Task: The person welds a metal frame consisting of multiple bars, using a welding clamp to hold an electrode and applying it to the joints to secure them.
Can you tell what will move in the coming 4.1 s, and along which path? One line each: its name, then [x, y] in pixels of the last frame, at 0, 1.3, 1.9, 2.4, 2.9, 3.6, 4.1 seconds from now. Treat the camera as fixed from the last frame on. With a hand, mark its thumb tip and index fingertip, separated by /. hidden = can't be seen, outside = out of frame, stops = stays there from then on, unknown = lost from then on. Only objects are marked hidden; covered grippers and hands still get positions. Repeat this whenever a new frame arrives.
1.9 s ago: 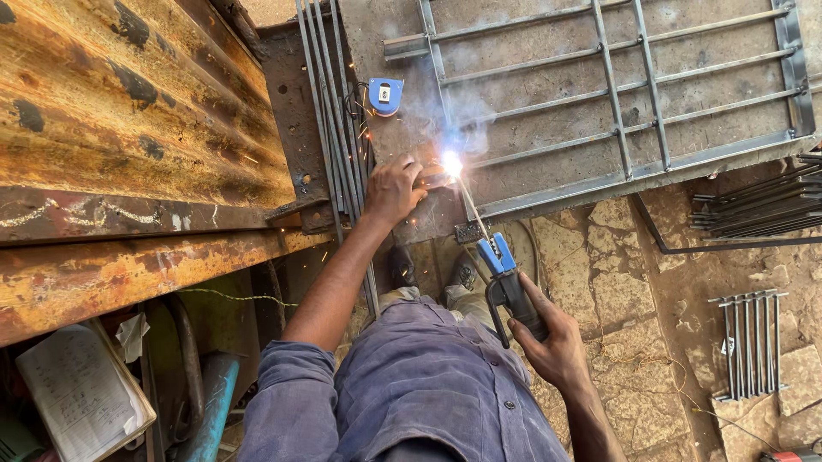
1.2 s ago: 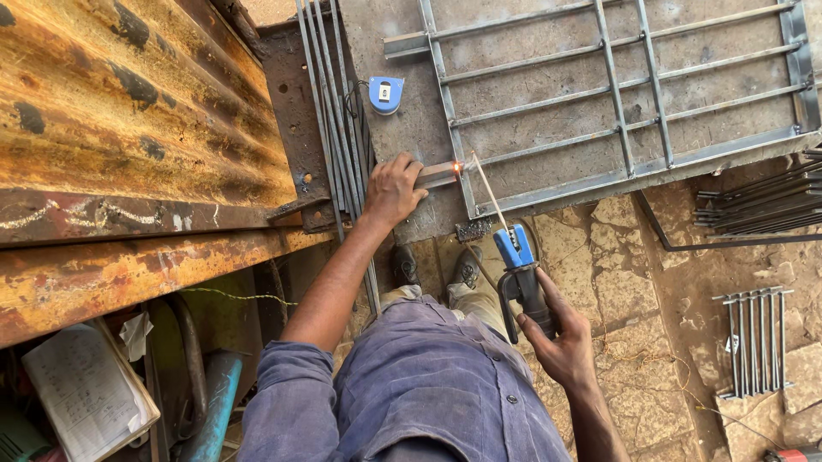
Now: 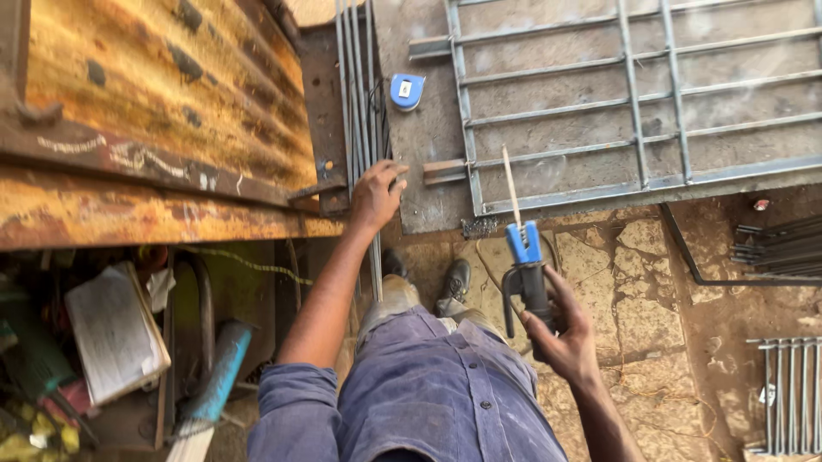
blue and black electrode holder: [529, 272] [439, 297] [441, 295] [442, 291] [439, 290] [431, 289] [434, 284]
left hand: [402, 185]/[405, 168] [418, 184]/[421, 166] [423, 191]/[418, 151] [425, 191]/[416, 157] [428, 194]/[415, 154] [425, 190]/[416, 144] [428, 184]/[418, 150]
right hand: [527, 318]/[554, 268] [426, 336]/[457, 294] [426, 331]/[457, 292] [428, 330]/[459, 291] [426, 328]/[457, 288] [419, 326]/[446, 284] [424, 318]/[447, 279]

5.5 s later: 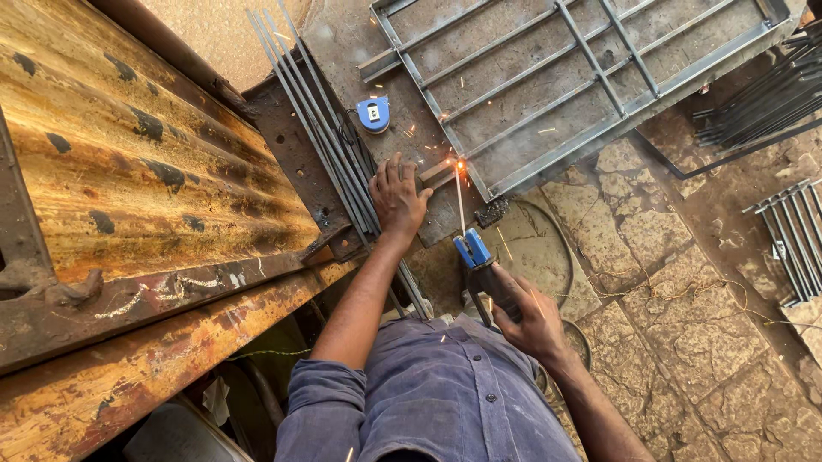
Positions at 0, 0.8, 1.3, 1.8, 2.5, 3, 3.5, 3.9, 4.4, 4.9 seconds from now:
right hand: [495, 310]/[496, 263] [498, 305]/[496, 259] [491, 303]/[492, 257] [494, 306]/[500, 257] [494, 301]/[496, 250] [488, 300]/[486, 251] [489, 303]/[491, 254] [495, 294]/[500, 245] [491, 295]/[494, 247] [491, 300]/[493, 249]

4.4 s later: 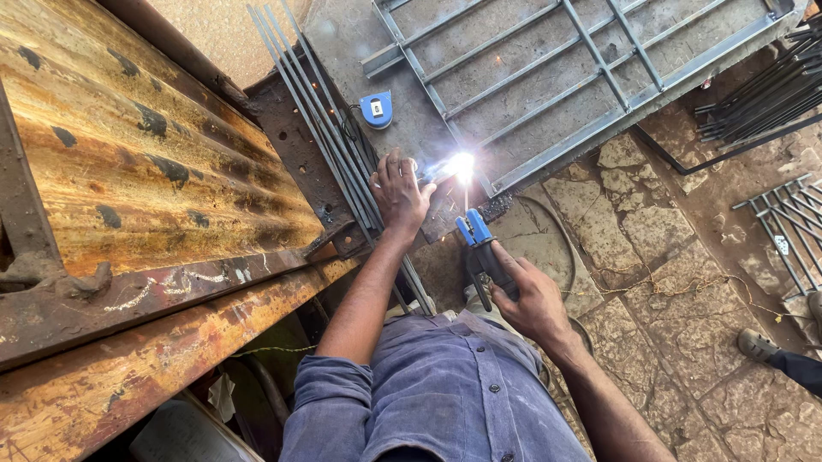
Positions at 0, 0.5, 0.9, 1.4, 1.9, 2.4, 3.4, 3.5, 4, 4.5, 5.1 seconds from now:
blue and black electrode holder: [484, 252] [482, 254] [486, 253] [483, 249] [476, 245] [477, 239] [476, 235] [475, 234] [475, 241] stops
left hand: [435, 190]/[407, 160] [435, 189]/[408, 164] [435, 192]/[408, 165] [436, 188]/[412, 165] [438, 191]/[411, 166] [435, 194]/[409, 168] [414, 201]/[398, 172] [406, 207]/[388, 177] [409, 230]/[389, 200] [417, 232]/[400, 202] [411, 234]/[392, 204]
right hand: [494, 289]/[497, 240] [494, 294]/[496, 242] [498, 291]/[498, 241] [496, 291]/[494, 240] [486, 284]/[487, 234] [486, 276]/[490, 226] [485, 274]/[490, 224] [485, 274]/[490, 224] [484, 279]/[490, 230] [483, 277]/[489, 227] [484, 284]/[489, 235]

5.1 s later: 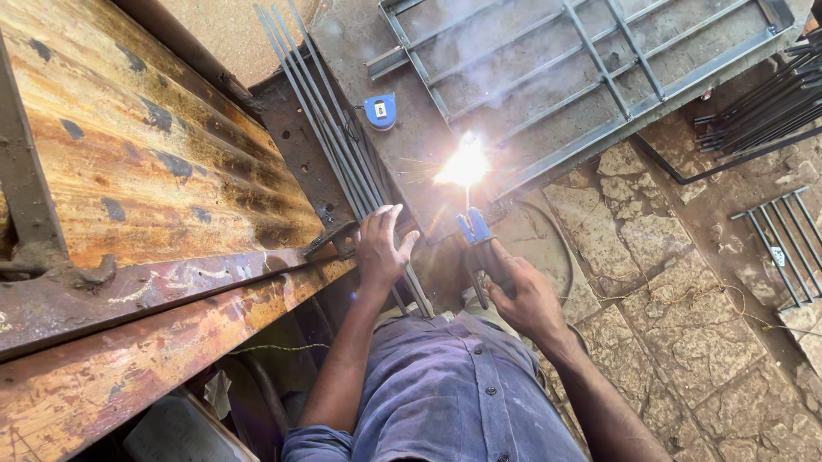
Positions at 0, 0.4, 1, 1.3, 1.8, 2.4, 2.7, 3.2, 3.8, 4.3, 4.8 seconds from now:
blue and black electrode holder: [483, 249] [481, 259] [517, 236] [483, 186] [427, 106] [422, 100] [422, 96] [420, 95] [421, 92] [460, 37] [449, 22]
blue tape measure: [380, 110] [380, 110] [385, 113] [359, 159] hidden hidden hidden hidden hidden hidden hidden
left hand: [416, 236]/[398, 206] [401, 189]/[380, 162] [401, 132]/[370, 105] [378, 178]/[350, 153] [407, 167]/[377, 119] [403, 165]/[376, 118] [401, 162]/[377, 118] [403, 166]/[377, 121] [401, 166]/[378, 125] [403, 169]/[375, 123] [399, 162]/[381, 125]
right hand: [490, 287]/[495, 238] [488, 296]/[493, 248] [512, 284]/[538, 233] [495, 238]/[503, 178] [442, 149]/[438, 94] [436, 136]/[432, 88] [438, 138]/[432, 88] [436, 134]/[431, 84] [437, 134]/[432, 82] [479, 82]/[477, 36] [463, 46]/[459, 10]

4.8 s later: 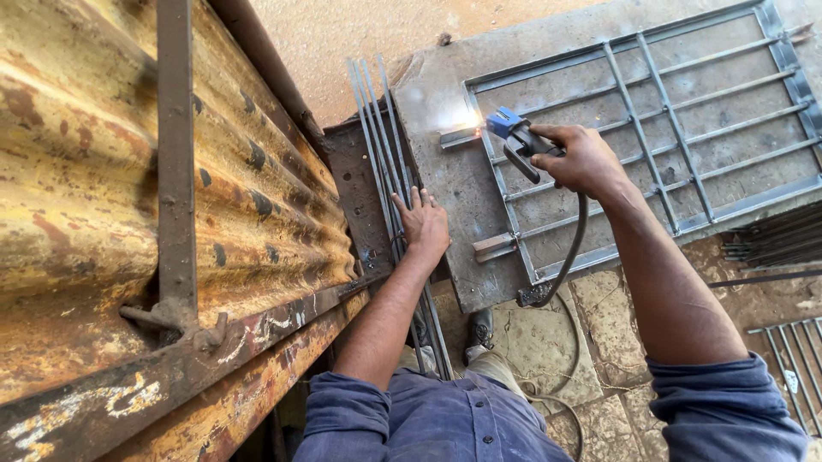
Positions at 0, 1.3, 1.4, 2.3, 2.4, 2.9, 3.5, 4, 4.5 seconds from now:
blue and black electrode holder: [523, 136] [519, 138] [519, 139] [520, 146] [520, 146] [513, 148] [506, 138] [493, 185] [489, 190]
left hand: [445, 238]/[432, 201] [436, 222]/[436, 210] [434, 220]/[434, 208] [437, 217]/[434, 208] [437, 215]/[433, 205] [439, 219]/[433, 204] [432, 215]/[431, 204] [436, 222]/[431, 201] [439, 237]/[428, 202]
right hand: [534, 161]/[532, 126] [524, 162]/[526, 133] [526, 164]/[526, 134] [530, 170]/[536, 138] [531, 171]/[535, 142] [524, 172]/[525, 144] [522, 155]/[515, 135] [512, 211]/[503, 178] [508, 217]/[499, 183]

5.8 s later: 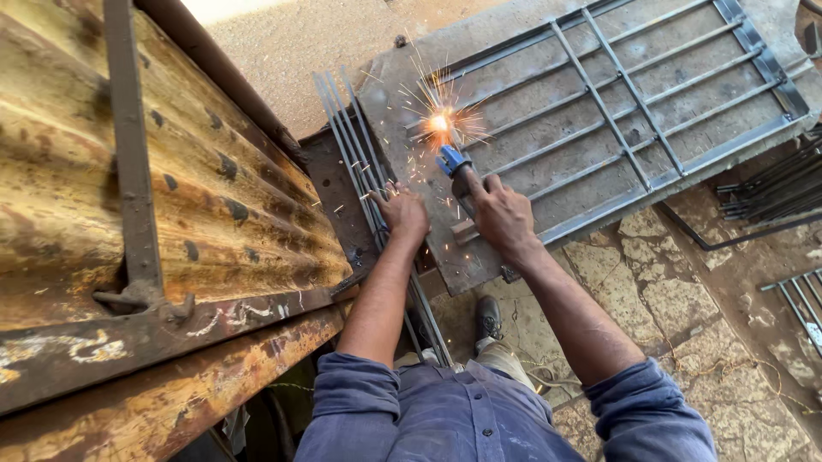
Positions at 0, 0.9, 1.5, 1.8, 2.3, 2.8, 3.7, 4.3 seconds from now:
blue and black electrode holder: [462, 176] [706, 300] outside outside outside outside outside outside
left hand: [421, 222]/[413, 195] [421, 228]/[407, 186] [557, 259]/[547, 224] [607, 191]/[598, 156] [606, 119]/[588, 90] [630, 147]/[608, 139] [635, 170]/[608, 178] [641, 181]/[604, 177]
right hand: [477, 200]/[469, 169] [682, 313]/[650, 297] [778, 325]/[769, 305] outside outside outside [727, 6]/outside [741, 121]/[732, 105]

